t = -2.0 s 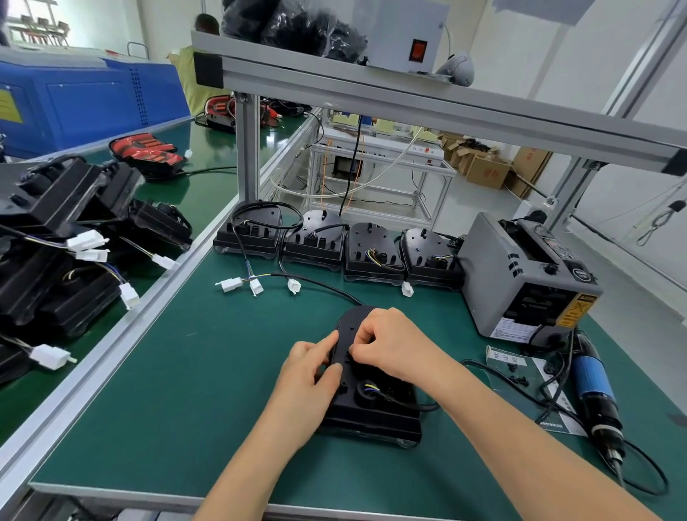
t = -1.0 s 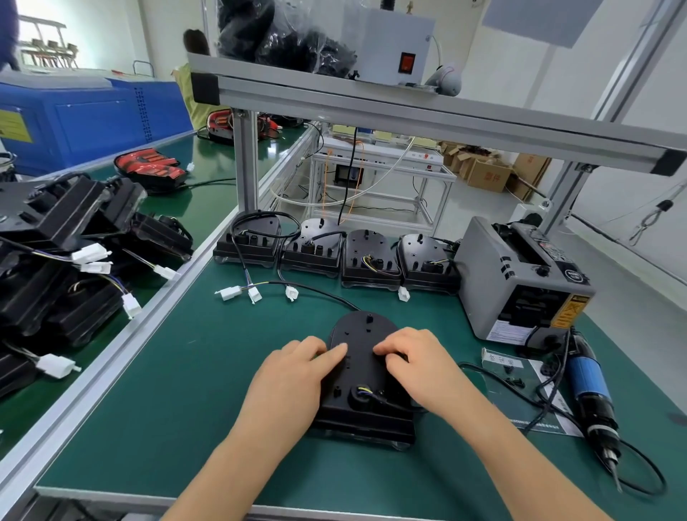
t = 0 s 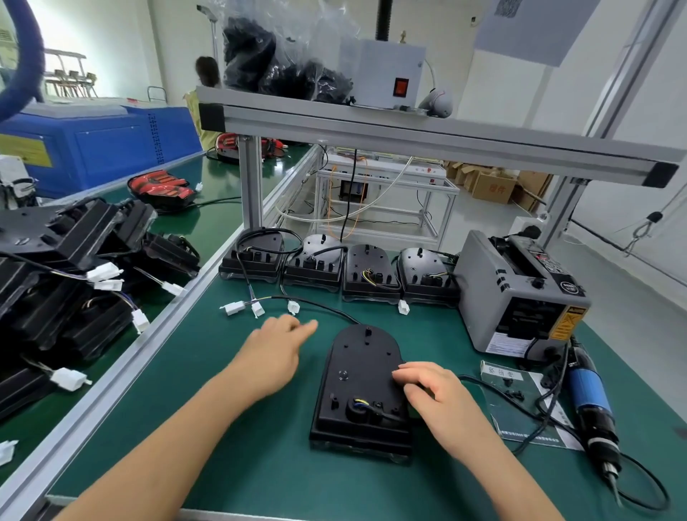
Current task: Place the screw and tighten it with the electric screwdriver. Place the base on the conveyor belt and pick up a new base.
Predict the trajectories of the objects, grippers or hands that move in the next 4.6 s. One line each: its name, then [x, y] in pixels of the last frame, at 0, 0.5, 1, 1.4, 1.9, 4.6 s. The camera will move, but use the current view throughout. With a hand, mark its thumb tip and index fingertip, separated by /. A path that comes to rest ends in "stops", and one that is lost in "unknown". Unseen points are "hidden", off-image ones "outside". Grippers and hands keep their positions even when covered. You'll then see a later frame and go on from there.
black plastic base with cable: [363, 391] [363, 391] [363, 391] [370, 387] [377, 382] outside
left hand: [289, 343]/[315, 316] [273, 293]/[273, 296] [311, 367]/[307, 385] [324, 383]/[330, 372] [319, 391]/[317, 395] outside
right hand: [405, 385]/[385, 375] [413, 404]/[411, 412] [407, 404]/[406, 391] [403, 391]/[410, 371] [410, 389]/[405, 379] [343, 388]/[339, 366]

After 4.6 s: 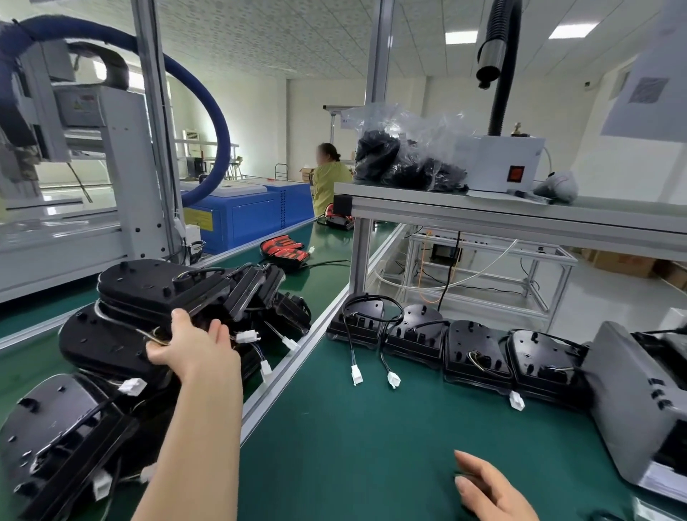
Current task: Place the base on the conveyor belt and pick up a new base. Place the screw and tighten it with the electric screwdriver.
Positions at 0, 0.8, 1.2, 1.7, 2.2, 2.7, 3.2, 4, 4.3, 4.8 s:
black plastic base with cable: [161, 292] [199, 289] stops
black plastic base with cable: [478, 354] [478, 354] [481, 349] [482, 352] [486, 353] [491, 353] [464, 366] [479, 501] [482, 498] [494, 502]
left hand: [175, 312]/[161, 320] [485, 361]/[441, 358] [484, 356]/[444, 356] [474, 352]/[434, 353] [478, 342]/[444, 347] [472, 341]/[468, 350] [441, 354]/[439, 368] [445, 478]/[437, 495] [445, 472]/[426, 467] [448, 470]/[429, 482]
right hand: [451, 487]/[447, 459] [513, 476]/[503, 460] [516, 473]/[508, 463] [517, 475]/[508, 466] [518, 475]/[509, 467] [517, 473]/[508, 465] [526, 468]/[525, 445] [504, 445]/[474, 427] [527, 469]/[530, 468] [544, 478]/[535, 474]

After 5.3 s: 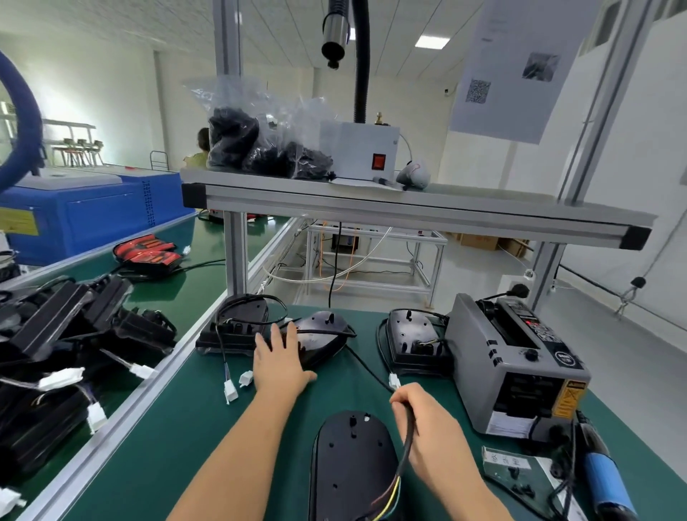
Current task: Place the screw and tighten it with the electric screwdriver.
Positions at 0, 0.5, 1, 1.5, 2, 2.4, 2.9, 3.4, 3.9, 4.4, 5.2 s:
black plastic base with cable: [317, 337] [315, 327] [311, 317] [312, 332] [304, 344] stops
left hand: [315, 370]/[288, 320] [312, 354]/[283, 325] [315, 337]/[281, 323] [323, 364]/[289, 328] [360, 480]/[381, 489] outside/[353, 519] [367, 453]/[381, 462] [283, 423]/[307, 410] [258, 335]/[280, 352] [307, 346]/[287, 307] [312, 345]/[304, 371]
right hand: [392, 404]/[392, 413] [417, 413]/[403, 397] [471, 489]/[451, 458] outside/[454, 513] outside/[418, 479] outside/[422, 493] [425, 440]/[420, 419] [422, 337]/[411, 344] [413, 336]/[416, 350] [430, 319]/[427, 317] [466, 282]/[471, 285]

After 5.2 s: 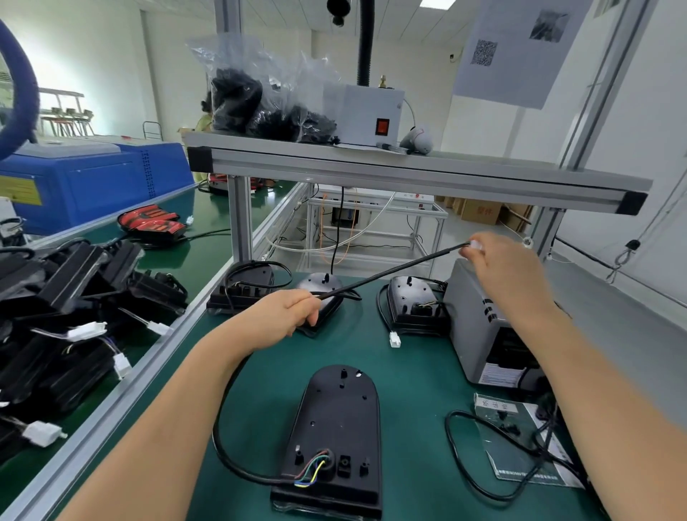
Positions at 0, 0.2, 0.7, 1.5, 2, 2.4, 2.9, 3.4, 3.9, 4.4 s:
black plastic base with cable: [333, 440] [333, 440] [333, 440] [324, 438] [322, 437] [325, 432] [328, 442] [331, 436] [366, 433] [368, 430]
left hand: [319, 301]/[312, 324] [326, 302]/[322, 327] [304, 312]/[303, 331] [283, 304]/[283, 329] [283, 321]/[301, 329] [328, 330]/[354, 321] [391, 408]/[380, 432] [307, 442]/[331, 428] [375, 466]/[386, 430] [379, 473]/[380, 479]
right hand: [465, 243]/[470, 246] [478, 234]/[483, 251] [555, 214]/[562, 237] [534, 211]/[539, 227] [550, 207]/[557, 219] [433, 357]/[438, 368] [393, 393]/[385, 359] [385, 437]/[370, 429] [405, 472]/[395, 463] [398, 479]/[387, 472]

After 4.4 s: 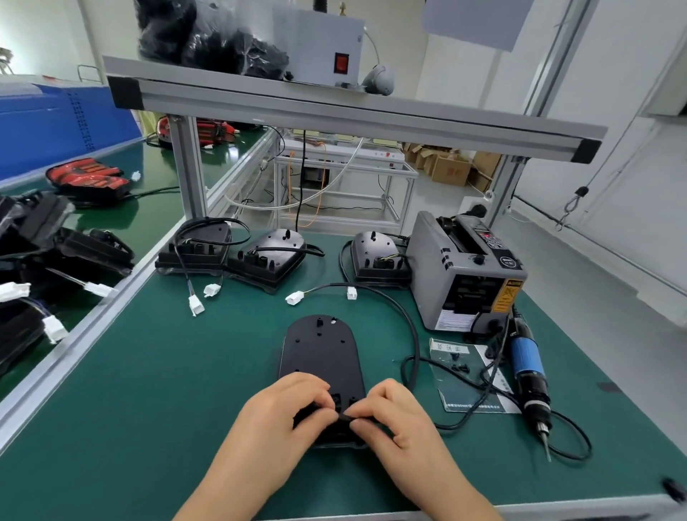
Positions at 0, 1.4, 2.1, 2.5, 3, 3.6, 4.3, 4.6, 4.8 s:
small black plastic clip: hidden hidden hidden hidden hidden hidden [457, 334] [436, 346] [415, 357]
left hand: [332, 413]/[333, 419] [328, 428]/[327, 428] [329, 429]/[327, 429] [329, 428]/[326, 428] [328, 430]/[328, 429] [328, 430]/[328, 429] [329, 430]/[327, 429] [330, 424]/[327, 430] [333, 418]/[330, 423]
right hand: [351, 418]/[341, 412] [489, 338]/[480, 337] [475, 333]/[473, 330] [474, 332]/[466, 329] [483, 338]/[472, 335] [472, 338]/[468, 332] [465, 334]/[455, 329] [440, 349]/[430, 341] [418, 360]/[411, 356]

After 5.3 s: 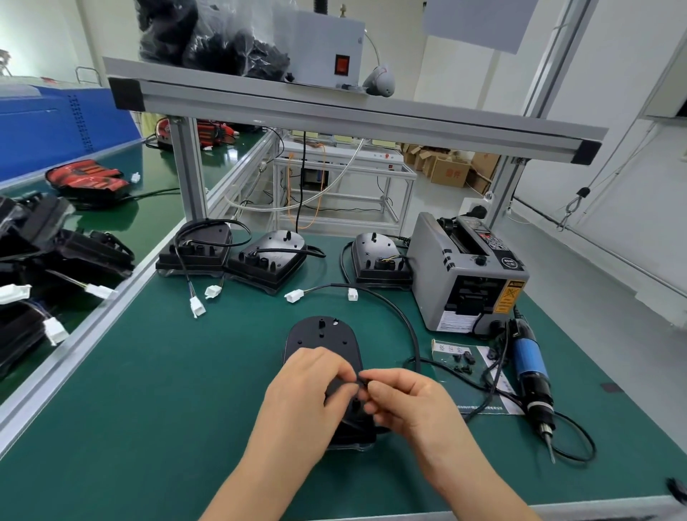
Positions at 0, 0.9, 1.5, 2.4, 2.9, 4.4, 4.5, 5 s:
small black plastic clip: [361, 381] [360, 386] [361, 396] [344, 415] [339, 409] hidden hidden hidden
left hand: [353, 390]/[353, 387] [351, 383]/[352, 393] [354, 390]/[355, 401] [338, 407]/[337, 409] [337, 408]/[335, 404] [341, 393]/[338, 403] [341, 393]/[336, 403] [337, 393]/[335, 408]
right hand: [367, 391]/[356, 380] [360, 393]/[349, 387] [360, 414]/[362, 405] [341, 423]/[342, 428] [338, 412]/[350, 397] [341, 386]/[348, 410] [341, 385]/[346, 408] [335, 385]/[352, 409]

